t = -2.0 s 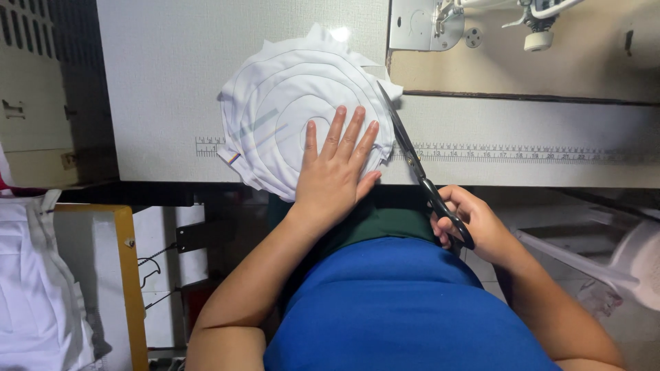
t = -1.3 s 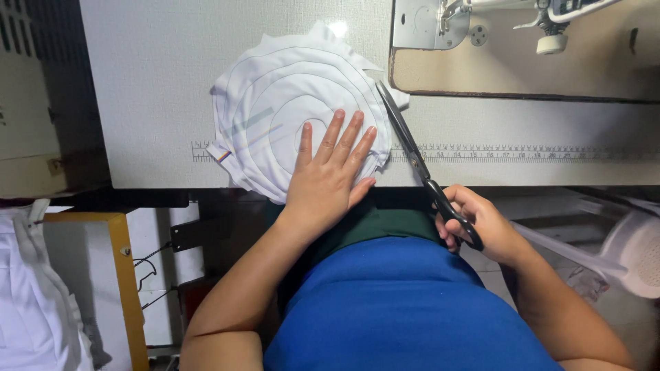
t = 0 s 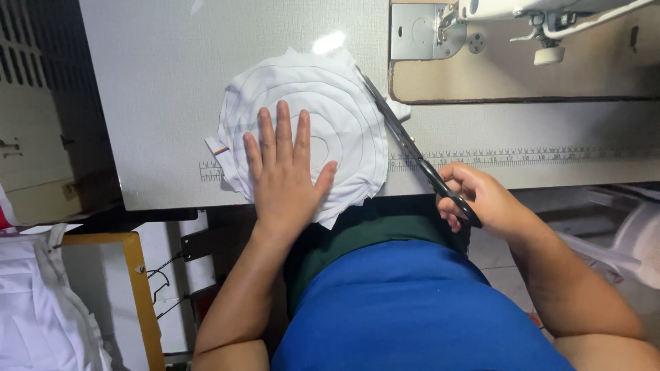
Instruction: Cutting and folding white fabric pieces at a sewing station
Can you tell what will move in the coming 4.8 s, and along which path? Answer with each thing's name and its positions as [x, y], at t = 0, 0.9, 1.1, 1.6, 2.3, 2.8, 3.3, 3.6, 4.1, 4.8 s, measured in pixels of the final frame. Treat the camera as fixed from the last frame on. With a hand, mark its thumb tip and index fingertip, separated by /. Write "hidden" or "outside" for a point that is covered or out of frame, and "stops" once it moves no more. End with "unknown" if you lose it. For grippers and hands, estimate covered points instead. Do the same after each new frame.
round white spiral-stitched fabric piece: [301, 134] [286, 125] [285, 123] [280, 120] [263, 117] [264, 121] [267, 119] [264, 116] [251, 116] [257, 121]
black tailor scissors: [423, 163] [416, 150] [414, 146] [423, 137] [411, 170] [397, 169] [400, 166] [418, 158] [408, 173] [390, 167]
twisted white fabric trimming: [398, 109] [398, 109] [398, 109] [394, 93] [394, 88] stops
left hand: [335, 160]/[304, 110] [313, 157]/[298, 97] [312, 156]/[297, 96] [305, 156]/[295, 95] [320, 140]/[288, 84] [322, 147]/[293, 89] [324, 147]/[295, 91] [310, 162]/[310, 107] [336, 129]/[315, 75] [340, 141]/[331, 91]
right hand: [434, 205]/[434, 191] [431, 191]/[431, 177] [432, 186]/[432, 173] [443, 181]/[441, 167] [430, 210]/[429, 203] [411, 206]/[405, 199] [412, 207]/[413, 196] [430, 197]/[423, 191] [425, 215]/[420, 203] [400, 209]/[402, 196]

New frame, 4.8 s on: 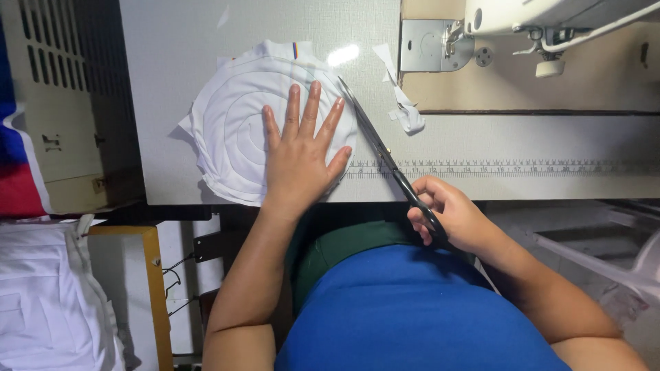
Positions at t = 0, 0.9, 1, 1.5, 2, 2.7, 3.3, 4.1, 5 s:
round white spiral-stitched fabric piece: [272, 126] [274, 125] [274, 126] [274, 126] [275, 128] [273, 131] [274, 130] [252, 116] [256, 120]
black tailor scissors: [397, 173] [402, 177] [397, 172] [402, 170] [400, 169] [390, 161] [393, 159] [403, 168] [392, 169]
left hand: [349, 147]/[342, 100] [344, 157]/[342, 109] [343, 157]/[342, 110] [338, 149]/[322, 100] [314, 141]/[271, 95] [314, 150]/[282, 96] [315, 150]/[282, 94] [390, 355]/[433, 327] [281, 129]/[246, 88]
right hand: [405, 214]/[408, 203] [412, 216]/[412, 206] [408, 212]/[408, 203] [412, 212]/[418, 201] [412, 208]/[414, 199] [399, 200]/[403, 191] [401, 201]/[410, 189] [415, 207]/[421, 201] [405, 209]/[404, 201]

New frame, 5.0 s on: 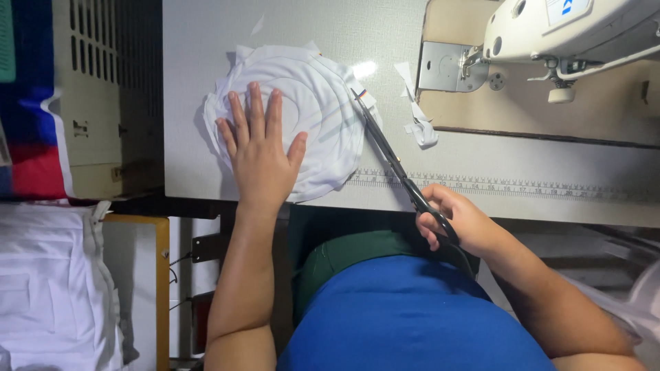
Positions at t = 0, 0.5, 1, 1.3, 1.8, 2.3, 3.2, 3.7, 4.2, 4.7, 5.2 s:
round white spiral-stitched fabric piece: [286, 122] [287, 124] [289, 123] [289, 122] [288, 124] [288, 124] [285, 121] [284, 122] [282, 122] [281, 123] [267, 125]
black tailor scissors: [405, 179] [401, 176] [402, 178] [409, 181] [400, 160] [405, 164] [401, 155] [400, 152] [403, 163] [393, 151] [406, 170]
left hand: [303, 133]/[275, 92] [307, 135]/[278, 94] [308, 136]/[280, 95] [308, 135]/[280, 94] [309, 138]/[284, 94] [308, 139]/[285, 93] [305, 141]/[286, 93] [302, 141]/[287, 95] [300, 145]/[290, 96] stops
right hand: [417, 219]/[414, 211] [408, 215]/[410, 210] [409, 217]/[413, 213] [420, 217]/[418, 213] [408, 195]/[410, 193] [413, 199]/[419, 195] [413, 191]/[416, 186] [409, 187]/[415, 182] [416, 198]/[416, 196] [403, 188]/[408, 183] [419, 208]/[420, 200]

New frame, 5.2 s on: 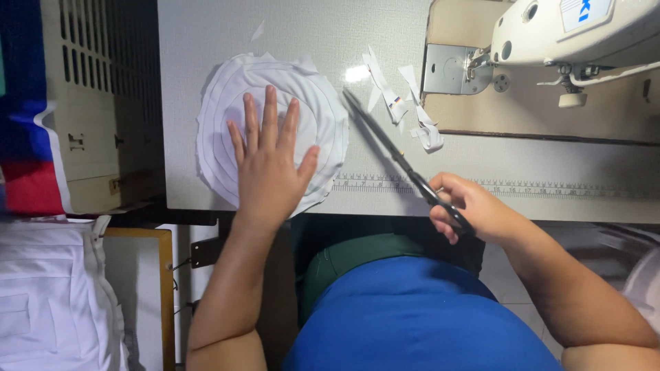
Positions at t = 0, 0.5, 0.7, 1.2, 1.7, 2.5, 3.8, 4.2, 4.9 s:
round white spiral-stitched fabric piece: [273, 134] [265, 139] [267, 138] [268, 137] [268, 140] [277, 169] [253, 157] [244, 162] outside
black tailor scissors: [411, 173] [401, 171] [400, 175] [389, 171] [415, 159] [471, 190] [465, 203] [460, 193] [455, 166]
left hand: [310, 149]/[298, 103] [328, 145]/[322, 103] [331, 139]/[325, 97] [331, 138]/[324, 96] [323, 150]/[335, 110] [335, 123]/[305, 79] [297, 124]/[259, 82] [302, 177]/[299, 151] outside
right hand: [427, 212]/[426, 203] [412, 210]/[417, 200] [408, 215]/[414, 204] [399, 212]/[407, 203] [425, 200]/[428, 190] [478, 236]/[475, 216] [475, 245]/[472, 223] [474, 236]/[466, 211] [481, 217]/[466, 194]

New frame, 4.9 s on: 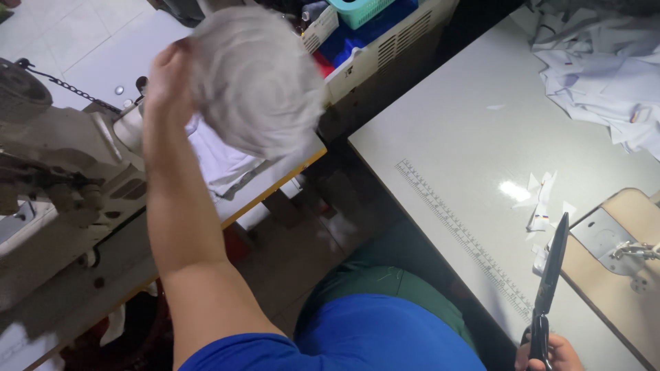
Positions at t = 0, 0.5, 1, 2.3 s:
round white spiral-stitched fabric piece: [255, 82] [218, 109] [225, 109] [279, 113]
black tailor scissors: [542, 307] [543, 301] [543, 305] outside
white fabric trimming with colored stripe: [540, 206] [540, 206] [540, 206] [533, 227]
left hand: [188, 43]/[194, 58] [255, 101]/[228, 78] [242, 92]/[238, 85] [521, 242]/[548, 229]
right hand: [531, 362]/[529, 338] [532, 349]/[529, 336] [536, 361]/[532, 337] outside

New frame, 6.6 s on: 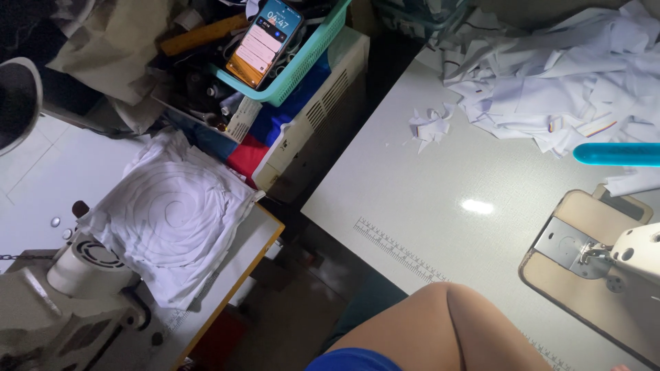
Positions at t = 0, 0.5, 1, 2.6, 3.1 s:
loose white fabric piece: hidden hidden hidden outside [583, 68]

